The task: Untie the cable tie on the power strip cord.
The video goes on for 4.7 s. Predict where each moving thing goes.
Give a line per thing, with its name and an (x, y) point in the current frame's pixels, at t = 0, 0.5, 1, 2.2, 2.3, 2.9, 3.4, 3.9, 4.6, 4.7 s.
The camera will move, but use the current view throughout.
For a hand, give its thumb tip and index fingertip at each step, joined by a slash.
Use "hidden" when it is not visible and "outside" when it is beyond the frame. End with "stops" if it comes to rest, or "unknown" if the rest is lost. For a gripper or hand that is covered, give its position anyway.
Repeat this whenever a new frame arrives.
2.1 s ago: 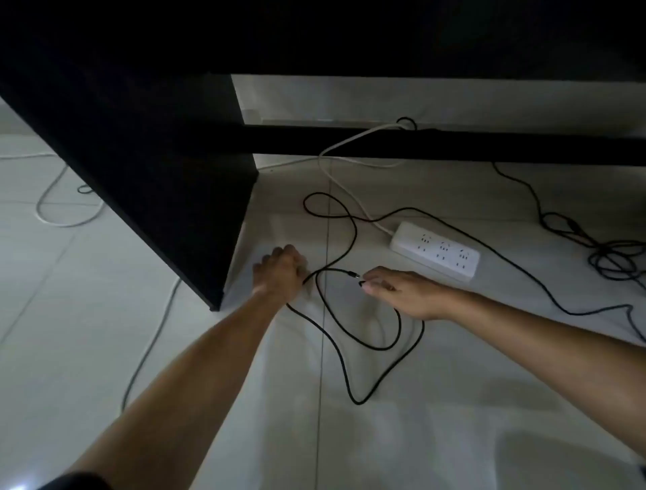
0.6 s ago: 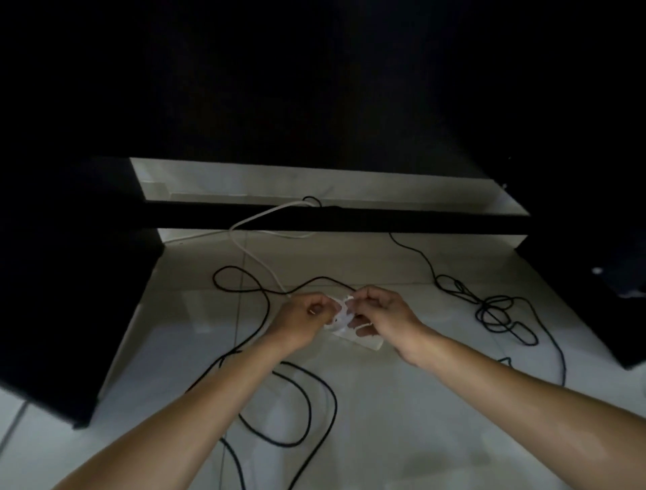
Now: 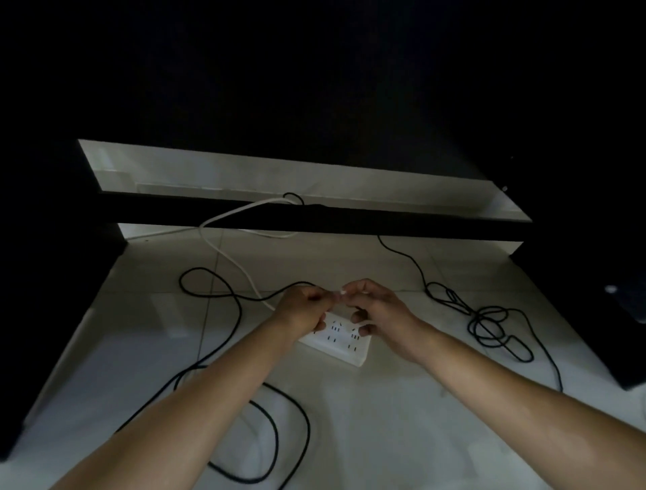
tangled thin black cord: (487, 323) (487, 323) (482, 316) (402, 382) (398, 395) (380, 401) (372, 399) (370, 412) (364, 410) (356, 415)
white cable tie strap: (341, 295) (363, 295) hidden hidden hidden hidden hidden hidden (255, 284) (241, 273)
left hand: (340, 290)/(338, 297) (364, 291)/(363, 298) (361, 291)/(348, 303) (336, 291)/(333, 304) (323, 279)/(326, 291) (321, 269)/(311, 276) (287, 273)/(278, 286) (305, 269)/(293, 287) (273, 280)/(252, 296) (260, 263)/(242, 284)
right hand: (341, 295)/(341, 293) (400, 271)/(407, 267) (407, 289)/(416, 279) (337, 288)/(333, 303) (334, 283)/(332, 300) (332, 334)/(327, 318) (335, 297)/(318, 319) (319, 303)/(297, 293) (305, 313)/(316, 309) (300, 343)/(315, 334)

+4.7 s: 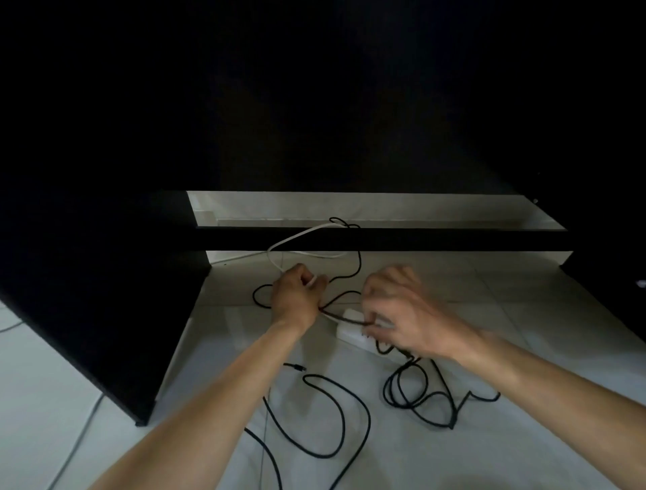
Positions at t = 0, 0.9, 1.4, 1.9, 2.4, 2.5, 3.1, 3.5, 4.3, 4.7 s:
tangled thin black cord: (409, 369) (390, 373) (385, 372) (387, 372) (387, 376) (387, 376) (382, 378) (386, 374) stops
white cable tie strap: (312, 281) (337, 305) (351, 319) (353, 317) (349, 323) (349, 323) (353, 311) (348, 314) stops
left hand: (325, 273)/(313, 288) (334, 310)/(346, 326) (347, 322)/(353, 328) (346, 319)/(352, 320) (348, 320)/(351, 324) (346, 320)/(349, 326) (354, 309)/(356, 318) (345, 308)/(348, 317) (350, 312)/(351, 318) (347, 315)/(354, 319)
right hand: (361, 331)/(372, 325) (372, 309)/(358, 306) (356, 327)/(352, 316) (359, 323)/(352, 316) (354, 324)/(349, 321) (354, 325)/(351, 322) (359, 308)/(348, 316) (354, 314)/(354, 317) (348, 326)/(350, 312) (350, 320)/(355, 317)

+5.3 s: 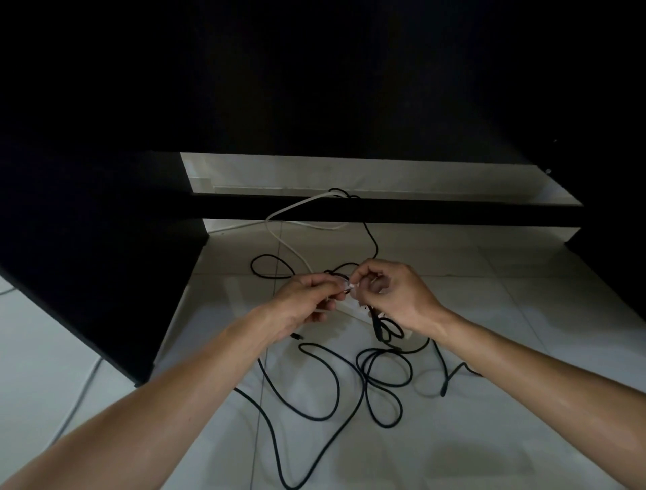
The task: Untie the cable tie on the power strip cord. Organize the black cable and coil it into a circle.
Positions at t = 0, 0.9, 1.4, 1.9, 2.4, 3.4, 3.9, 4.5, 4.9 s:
tangled thin black cord: (386, 340) (388, 339) (389, 337) (384, 338) (382, 338) (386, 338) (387, 350) (394, 372) (399, 375)
white cable tie strap: (348, 287) (351, 284) (346, 283) (357, 273) (370, 265) (372, 258) (340, 270) (371, 308) (362, 339)
left hand: (345, 285)/(349, 284) (345, 285)/(352, 281) (334, 277)/(349, 281) (344, 278)/(344, 283) (348, 272)/(351, 279) (355, 265)/(359, 270) (331, 270)/(338, 277) (357, 300)/(360, 305) (333, 361)/(329, 356)
right hand: (353, 291)/(351, 286) (361, 287)/(359, 285) (358, 281)/(357, 279) (346, 283)/(344, 279) (360, 267)/(358, 273) (360, 261)/(360, 264) (359, 312)/(358, 309) (373, 368)/(376, 362) (384, 351)/(375, 349)

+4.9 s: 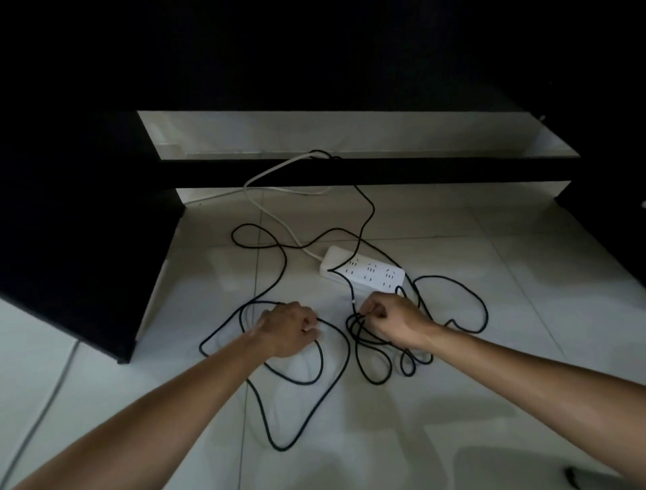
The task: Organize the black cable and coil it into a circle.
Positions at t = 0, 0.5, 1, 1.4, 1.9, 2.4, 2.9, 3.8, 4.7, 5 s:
long black cable with plug ends: (293, 349) (293, 349) (233, 372) (233, 327) (300, 247) (276, 301) (257, 283) (278, 259) (294, 243) (321, 227)
left hand: (318, 328)/(314, 323) (262, 357)/(267, 330) (247, 354)/(243, 353) (244, 234)/(250, 245) (246, 221)/(257, 225) (224, 354)/(206, 325) (247, 220)/(262, 224) (282, 177)/(300, 179) (284, 205)/(282, 217) (363, 214)/(361, 192)
right hand: (369, 316)/(361, 314) (304, 339)/(303, 334) (306, 324)/(296, 320) (306, 244)/(299, 282) (381, 190)/(379, 194) (361, 270)/(360, 266) (297, 225)/(299, 216) (285, 239)/(279, 256) (386, 168)/(387, 178) (327, 166)/(313, 183)

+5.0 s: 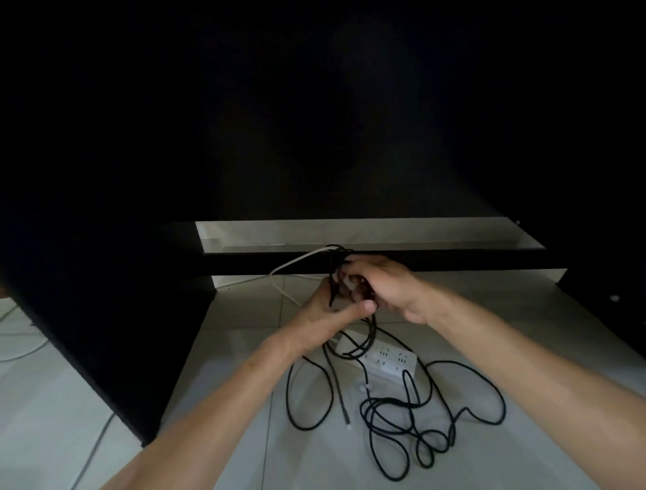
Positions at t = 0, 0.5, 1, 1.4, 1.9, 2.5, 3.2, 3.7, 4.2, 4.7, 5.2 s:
long black cable with plug ends: (341, 323) (327, 314) (338, 314) (344, 316) (346, 312) (328, 295) (357, 275) (368, 277) (359, 279) (356, 271) (314, 271)
left hand: (371, 304)/(370, 287) (333, 297)/(336, 303) (352, 294)/(361, 308) (354, 309)/(362, 320) (350, 301)/(365, 313) (329, 257)/(335, 279) (351, 272)/(371, 277) (394, 298)/(377, 285) (373, 287)/(378, 313) (362, 270)/(372, 288) (316, 262)/(323, 277)
right hand: (343, 267)/(333, 280) (346, 258)/(337, 262) (375, 251)/(361, 243) (358, 249)/(345, 252) (365, 253)/(356, 253) (340, 310)/(334, 365) (367, 246)/(357, 254) (367, 234)/(362, 235) (373, 237)/(360, 233) (378, 221)/(366, 231) (368, 349)/(379, 358)

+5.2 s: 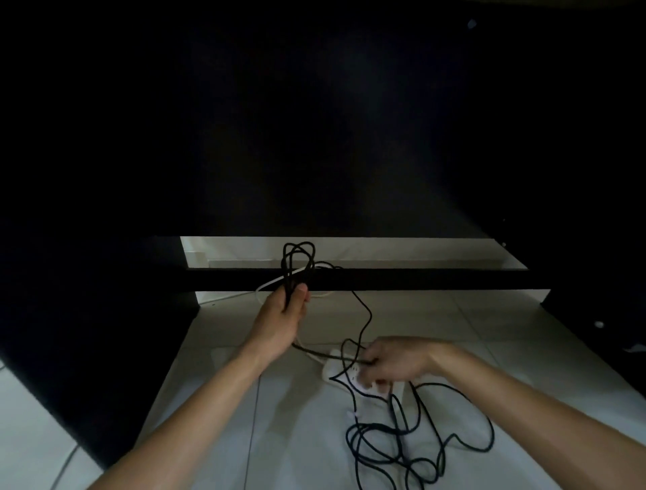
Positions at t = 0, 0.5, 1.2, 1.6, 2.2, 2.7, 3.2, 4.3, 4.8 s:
long black cable with plug ends: (301, 293) (340, 293) (348, 307) (338, 301) (310, 305) (338, 318) (357, 320) (348, 314) (294, 290)
left hand: (303, 283)/(310, 299) (371, 329)/(351, 292) (369, 304)/(366, 311) (357, 301)/(362, 307) (325, 293)/(328, 312) (351, 326)/(346, 331) (376, 335)/(353, 350) (366, 320)/(369, 329) (307, 282)/(312, 288)
right hand: (355, 376)/(366, 385) (338, 256)/(343, 271) (335, 266)/(327, 268) (355, 292)/(350, 293) (323, 384)/(338, 405) (358, 311)/(350, 290) (364, 280)/(364, 282) (363, 288)/(348, 306) (367, 403)/(382, 409)

